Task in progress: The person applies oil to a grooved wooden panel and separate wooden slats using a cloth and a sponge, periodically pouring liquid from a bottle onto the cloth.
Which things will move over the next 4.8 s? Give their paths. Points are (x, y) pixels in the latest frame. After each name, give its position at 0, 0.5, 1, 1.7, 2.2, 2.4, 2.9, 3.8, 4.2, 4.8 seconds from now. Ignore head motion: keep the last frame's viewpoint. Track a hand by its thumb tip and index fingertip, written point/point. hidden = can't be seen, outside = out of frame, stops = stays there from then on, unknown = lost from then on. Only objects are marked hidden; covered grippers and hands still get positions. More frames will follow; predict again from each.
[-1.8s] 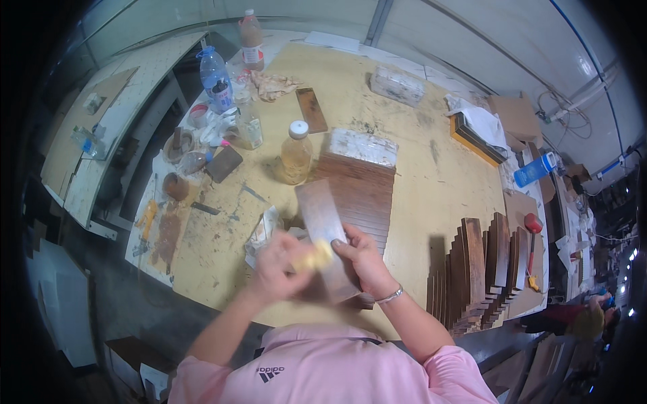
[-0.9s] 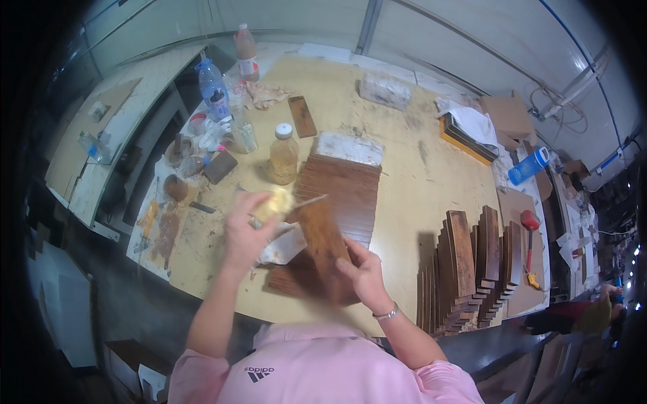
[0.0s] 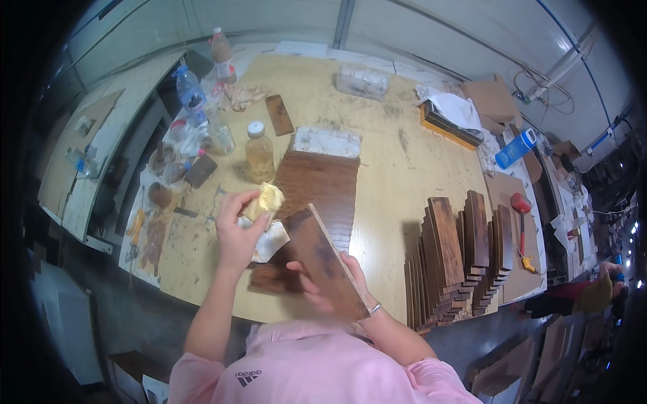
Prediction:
yellow sponge: (264, 202) (251, 228) (245, 224) (237, 255) (280, 268) (233, 217) (244, 212) (240, 193) (254, 230) (238, 246)
stained white cloth: (270, 241) (270, 237) (254, 217) (233, 218) stops
brown wooden slat: (326, 263) (382, 262) (379, 261) (379, 261) (379, 261) (379, 261) (379, 261) (379, 261) hidden hidden
brown wooden slat: hidden (298, 290) (294, 290) (296, 271) (294, 261) (297, 274) (300, 270) (314, 272) (381, 258) (380, 262)
left hand: (263, 215)/(257, 193) (246, 241)/(243, 221) (243, 225)/(247, 212) (233, 271)/(228, 246) (274, 281)/(280, 259) (240, 235)/(237, 215) (244, 226)/(241, 205) (239, 207)/(235, 190) (251, 244)/(249, 227) (237, 260)/(232, 243)
right hand: (343, 248)/(291, 267) (375, 260)/(392, 257) (312, 301)/(308, 288) (315, 277)/(314, 271) (312, 273)/(308, 255) (319, 282)/(313, 263) (324, 277)/(319, 261) (330, 266)/(295, 274) (374, 268)/(393, 262) (314, 298)/(310, 286)

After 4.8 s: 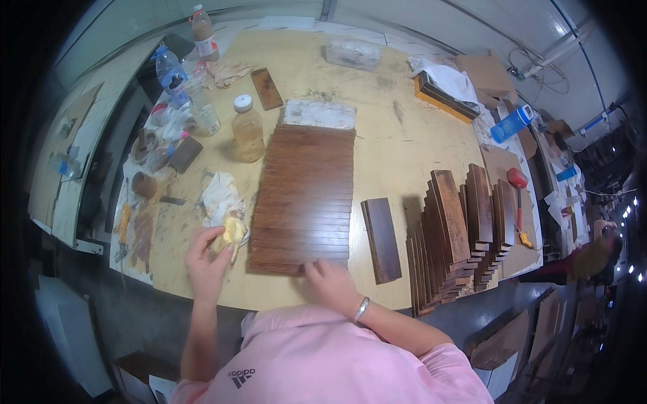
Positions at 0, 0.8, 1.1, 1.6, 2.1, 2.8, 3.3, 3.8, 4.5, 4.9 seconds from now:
yellow sponge: (229, 233) (310, 298) (237, 217) (229, 196) (287, 215) (264, 211) (254, 234) (233, 238) (276, 221) (246, 208)
brown wooden slat: (293, 269) (296, 238) (294, 259) (301, 258) (314, 256) (328, 261) (386, 237) stops
brown wooden slat: hidden hidden (284, 275) (284, 275) (284, 275) (284, 275) (284, 275) (294, 280) (308, 255) (328, 250)
left hand: (229, 249)/(223, 231) (301, 312)/(304, 296) (239, 232)/(232, 213) (233, 211)/(229, 191) (283, 233)/(287, 215) (260, 230)/(259, 211) (253, 248)/(249, 232) (234, 255)/(228, 236) (269, 238)/(271, 219) (243, 230)/(240, 209)
right hand: (314, 283)/(309, 270) (312, 247)/(308, 240) (310, 265)/(305, 250) (325, 264)/(319, 253) (307, 265)/(289, 270) (337, 250)/(306, 263) (369, 251)/(378, 240) (320, 291)/(317, 272) (317, 261)/(314, 236) (339, 250)/(314, 250)

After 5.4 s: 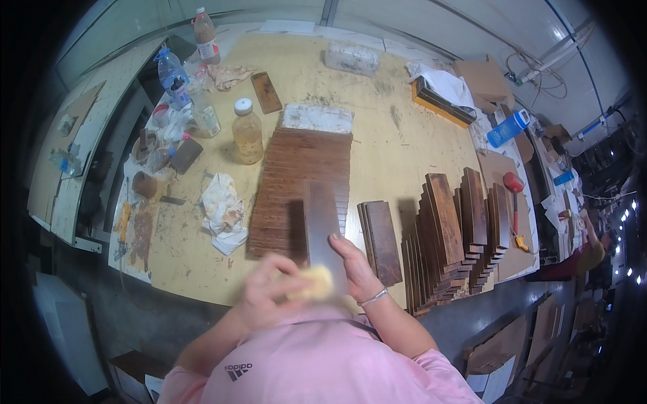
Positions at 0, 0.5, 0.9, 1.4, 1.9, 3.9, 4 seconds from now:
yellow sponge: (312, 284) (282, 223) (277, 190) (288, 208) (324, 227) (246, 207) (249, 209)
brown wooden slat: (323, 238) (315, 255) (310, 246) (320, 243) (345, 266) (386, 244) (386, 244)
left hand: (298, 293)/(306, 280) (272, 240)/(278, 224) (275, 208)/(273, 189) (283, 227)/(285, 210) (317, 244)/(318, 225) (249, 226)/(248, 209) (251, 229)/(249, 212)
right hand: (332, 234)/(315, 236) (320, 266)/(304, 247) (316, 265)/(310, 241) (327, 258)/(324, 242) (328, 261)/(317, 274) (313, 267)/(304, 266) (315, 268)/(305, 266)

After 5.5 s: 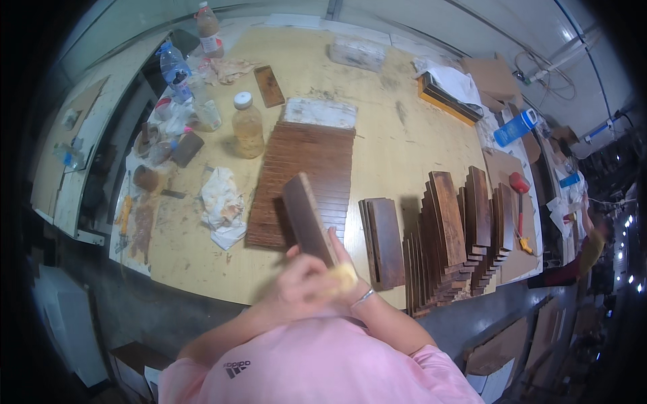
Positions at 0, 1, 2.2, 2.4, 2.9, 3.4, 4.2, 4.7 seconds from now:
yellow sponge: (338, 280) (269, 227) (229, 236) (226, 239) (240, 200) (268, 215) (268, 239) (350, 296)
brown wooden slat: (311, 228) (388, 237) (388, 245) stops
brown wooden slat: hidden (302, 249) (287, 255) (290, 254) (294, 253) (306, 255) (310, 270) (312, 237)
left hand: (324, 293)/(332, 279) (267, 238)/(266, 222) (228, 250)/(223, 234) (226, 252)/(221, 237) (251, 225)/(248, 208) (254, 225)/(254, 207) (251, 241)/(256, 225) (329, 299)/(336, 290)
right hand: (330, 231)/(296, 249) (383, 256)/(401, 241) (310, 265)/(309, 255) (310, 263)/(312, 256) (311, 259)/(308, 250) (325, 264)/(322, 252) (332, 270)/(327, 260) (317, 248)/(301, 250)

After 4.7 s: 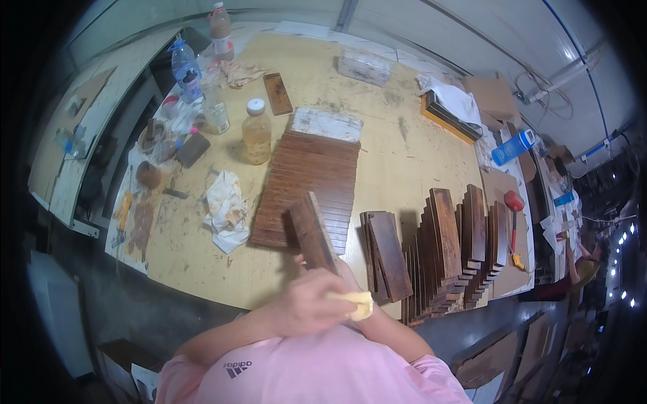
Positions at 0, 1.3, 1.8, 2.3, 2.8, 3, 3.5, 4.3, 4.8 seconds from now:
yellow sponge: (355, 304) (267, 219) (272, 224) (248, 239) (253, 261) (280, 273) (228, 256) (256, 200) (266, 206)
brown wooden slat: (317, 245) (394, 252) stops
brown wooden slat: hidden (306, 251) (303, 252) (309, 263) (304, 278) (310, 299) (270, 284) (308, 269) (315, 262)
left hand: (334, 306)/(343, 297) (264, 232)/(263, 218) (273, 238)/(269, 224) (253, 249)/(246, 239) (260, 268)/(255, 264) (288, 280)/(280, 274) (238, 276)/(233, 264) (256, 219)/(254, 205) (271, 221)/(267, 209)
right hand: (323, 256)/(307, 257) (372, 264)/(387, 248) (324, 260)/(325, 254) (321, 254)/(317, 237) (293, 258)/(294, 254) (294, 264)/(293, 268) (285, 280)/(275, 273) (321, 281)/(319, 267) (332, 277)/(334, 264)

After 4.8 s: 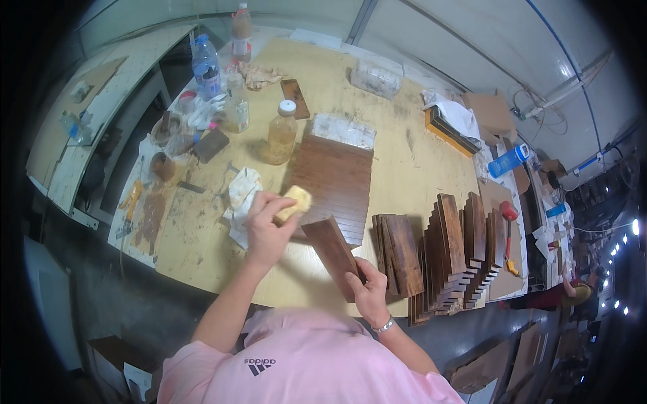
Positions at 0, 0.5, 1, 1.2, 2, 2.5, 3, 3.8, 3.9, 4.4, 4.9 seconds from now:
yellow sponge: (293, 203) (305, 217) (307, 241) (301, 235) (289, 204) (284, 227) (306, 228) (287, 241) (285, 241) (269, 246) (268, 199)
brown wooden slat: (335, 258) (345, 261) (343, 255) (354, 261) (337, 279) (393, 259) (369, 282) (405, 257) stops
brown wooden slat: hidden hidden hidden hidden hidden (328, 243) (328, 243) (328, 243) (327, 241) (312, 248) (314, 266)
left hand: (296, 217)/(295, 205) (298, 228)/(298, 216) (303, 256)/(307, 245) (302, 256)/(304, 242) (298, 219)/(297, 205) (289, 237)/(286, 227) (310, 244)/(309, 230) (287, 254)/(286, 242) (283, 254)/(282, 242) (271, 264)/(271, 251) (274, 220)/(275, 206)
right hand: (349, 273)/(350, 261) (352, 272)/(350, 262) (351, 257)/(341, 251) (357, 260)/(333, 259) (350, 273)/(309, 275) (401, 258)/(390, 256) (383, 282)/(362, 282) (360, 260)/(370, 241) (334, 257)/(340, 239) (324, 257)/(326, 258) (325, 276)/(318, 276)

